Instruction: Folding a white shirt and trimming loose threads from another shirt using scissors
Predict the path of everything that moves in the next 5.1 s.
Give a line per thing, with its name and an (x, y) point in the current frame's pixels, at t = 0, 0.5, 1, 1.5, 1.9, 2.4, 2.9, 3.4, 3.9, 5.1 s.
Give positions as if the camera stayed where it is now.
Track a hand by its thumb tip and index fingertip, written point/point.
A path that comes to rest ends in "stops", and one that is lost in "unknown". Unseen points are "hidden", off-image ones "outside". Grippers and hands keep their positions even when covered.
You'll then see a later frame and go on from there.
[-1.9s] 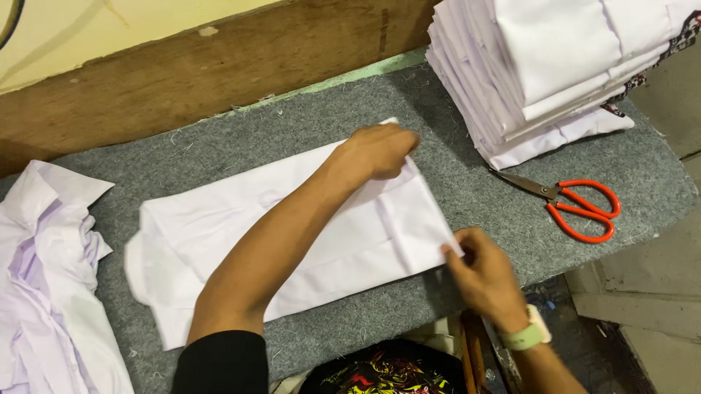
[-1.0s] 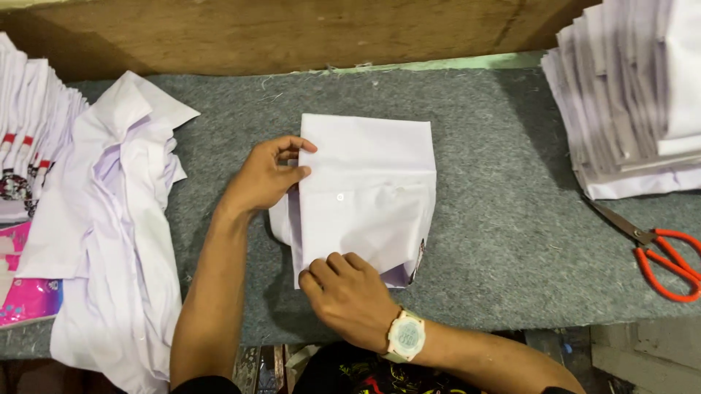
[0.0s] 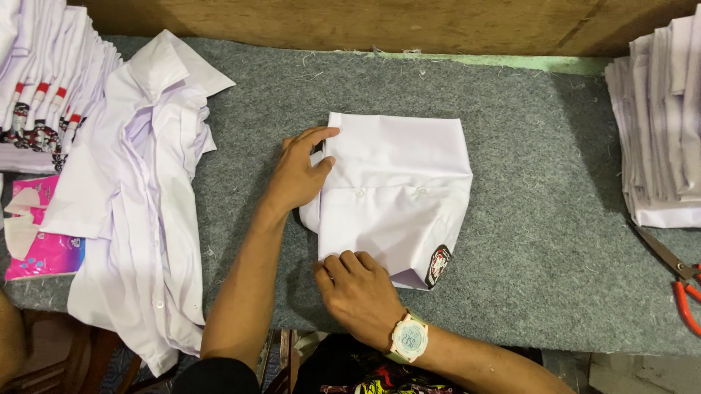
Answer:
left hand: (328, 159)/(336, 131) (322, 204)/(311, 175) (363, 284)/(341, 234) (326, 268)/(306, 233) (323, 259)/(308, 238) (326, 254)/(308, 237) (327, 251)/(310, 231) (321, 117)/(319, 96) (336, 126)/(336, 125) (390, 186)/(371, 149)
right hand: (327, 280)/(321, 265) (398, 297)/(424, 263) (420, 284)/(447, 275) (449, 286)/(434, 249) (466, 274)/(449, 258) (475, 280)/(442, 250) (441, 306)/(437, 241) (469, 119)/(452, 112) (454, 114)/(460, 134) (397, 196)/(414, 158)

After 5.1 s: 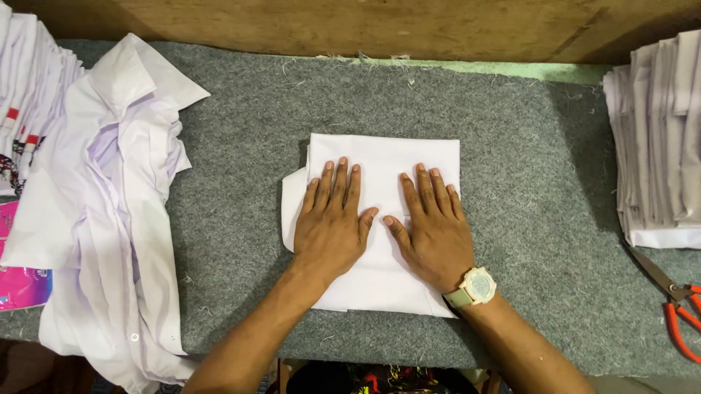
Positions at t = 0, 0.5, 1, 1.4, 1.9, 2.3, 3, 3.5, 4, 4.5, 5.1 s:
white collared shirt with pocket badge: (381, 224) (380, 226) (379, 225) (375, 226) (389, 212) stops
left hand: (377, 209)/(356, 168) (369, 239)/(354, 194) (306, 287)/(295, 290) (297, 282)/(289, 294) (312, 138)/(304, 128) (305, 155)/(293, 160) (310, 151)/(302, 161) (300, 157)/(298, 158) (299, 166)/(297, 158) (301, 161)/(301, 147) (300, 155)/(306, 153)
right hand: (385, 219)/(403, 176) (392, 194)/(391, 162) (308, 145)/(316, 141) (318, 138)/(324, 130) (461, 137)/(467, 129) (461, 127)/(473, 131) (477, 148)/(485, 161) (470, 151)/(474, 154) (456, 192)/(461, 185) (462, 155)/(464, 131) (469, 146)/(456, 138)

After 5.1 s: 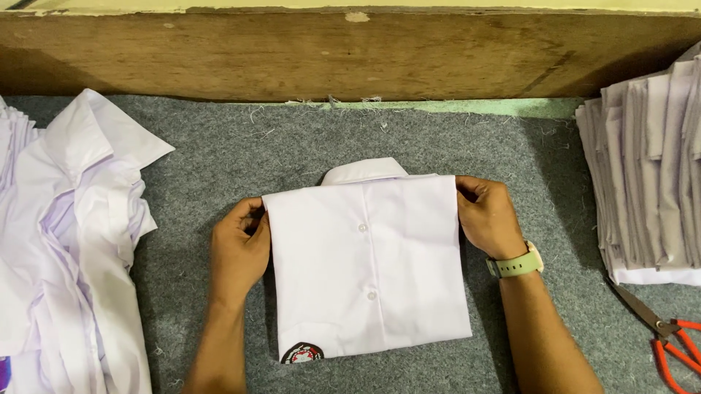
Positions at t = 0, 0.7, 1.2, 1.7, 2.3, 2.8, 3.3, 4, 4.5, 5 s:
left hand: (270, 213)/(276, 210) (264, 219)/(272, 201) (288, 226)/(291, 202) (276, 198)/(271, 193) (285, 205)/(269, 197) (294, 344)/(288, 335) (299, 355)/(297, 362) (354, 267)/(327, 230) (374, 223)/(343, 183) (363, 200)/(332, 171)
right hand: (445, 192)/(431, 184) (453, 195)/(455, 187) (428, 204)/(427, 200) (450, 185)/(442, 181) (442, 181)/(456, 183) (462, 319)/(464, 287) (478, 322)/(495, 313) (425, 253)/(436, 224) (375, 213)/(391, 172) (382, 207)/(387, 168)

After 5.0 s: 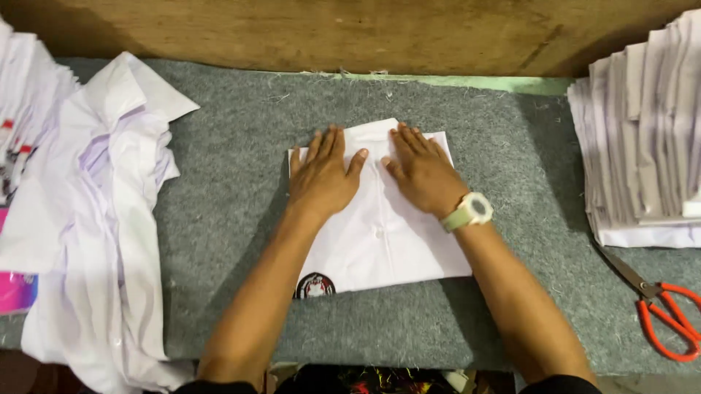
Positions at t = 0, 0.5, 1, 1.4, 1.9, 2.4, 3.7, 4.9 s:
white collared shirt with pocket badge: (378, 210) (379, 210) (397, 83) (375, 187) (372, 187) (374, 185) (369, 182) (377, 182)
left hand: (367, 152)/(340, 131) (318, 158)/(305, 160) (302, 94)/(284, 83) (308, 257)/(319, 247) (298, 279)/(310, 272) (304, 244)/(297, 249) (351, 183)/(338, 149) (369, 266)/(362, 244)
right hand: (384, 164)/(391, 132) (403, 143)/(413, 134) (476, 75)/(497, 46) (439, 247)/(432, 234) (457, 254)/(443, 239) (465, 221)/(468, 220) (396, 193)/(396, 166) (431, 256)/(424, 237)

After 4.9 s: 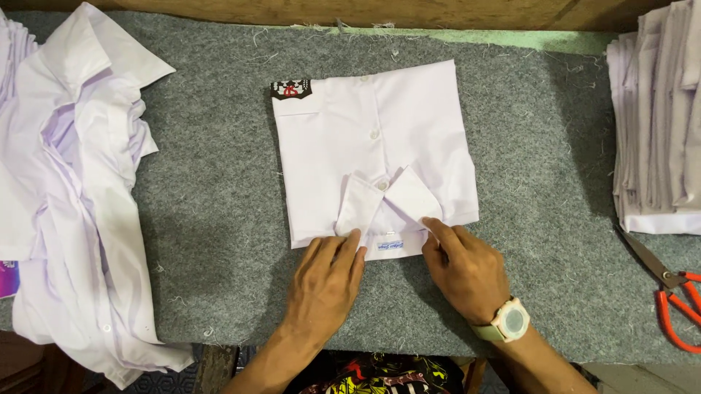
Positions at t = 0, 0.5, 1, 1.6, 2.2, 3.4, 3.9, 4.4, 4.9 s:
left hand: (365, 254)/(358, 230) (354, 258)/(357, 256) (355, 254)/(359, 249) (349, 244)/(355, 231) (342, 241)/(354, 232) (371, 219)/(366, 157) (370, 259)/(374, 239) (366, 248)/(357, 248) (356, 252)/(354, 247)
right hand: (433, 241)/(427, 221) (443, 254)/(428, 239) (442, 240)/(425, 222) (440, 231)/(428, 215) (446, 225)/(427, 213) (396, 251)/(394, 228) (431, 257)/(420, 230) (428, 245)/(425, 236) (443, 241)/(433, 232)

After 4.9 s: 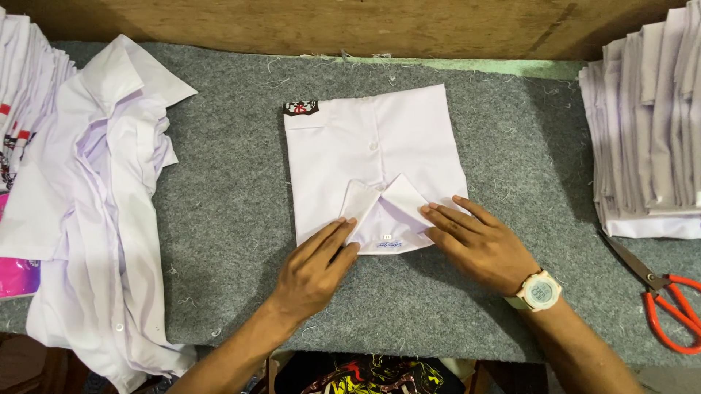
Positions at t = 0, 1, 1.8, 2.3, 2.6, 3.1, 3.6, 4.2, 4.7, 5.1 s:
left hand: (358, 251)/(356, 247) (348, 249)/(354, 246) (344, 244)/(351, 238) (338, 238)/(343, 231) (343, 239)/(346, 230) (341, 237)/(344, 233) (342, 240)/(349, 234) (349, 244)/(356, 218) (356, 151)/(356, 116) (303, 116)/(294, 111)
right hand: (438, 241)/(429, 233) (430, 245)/(424, 236) (424, 240)/(422, 209) (431, 231)/(418, 203) (429, 234)/(419, 210) (437, 230)/(421, 216) (437, 235)/(414, 219) (433, 232)/(417, 201) (375, 194)/(375, 153) (429, 163)/(443, 170)

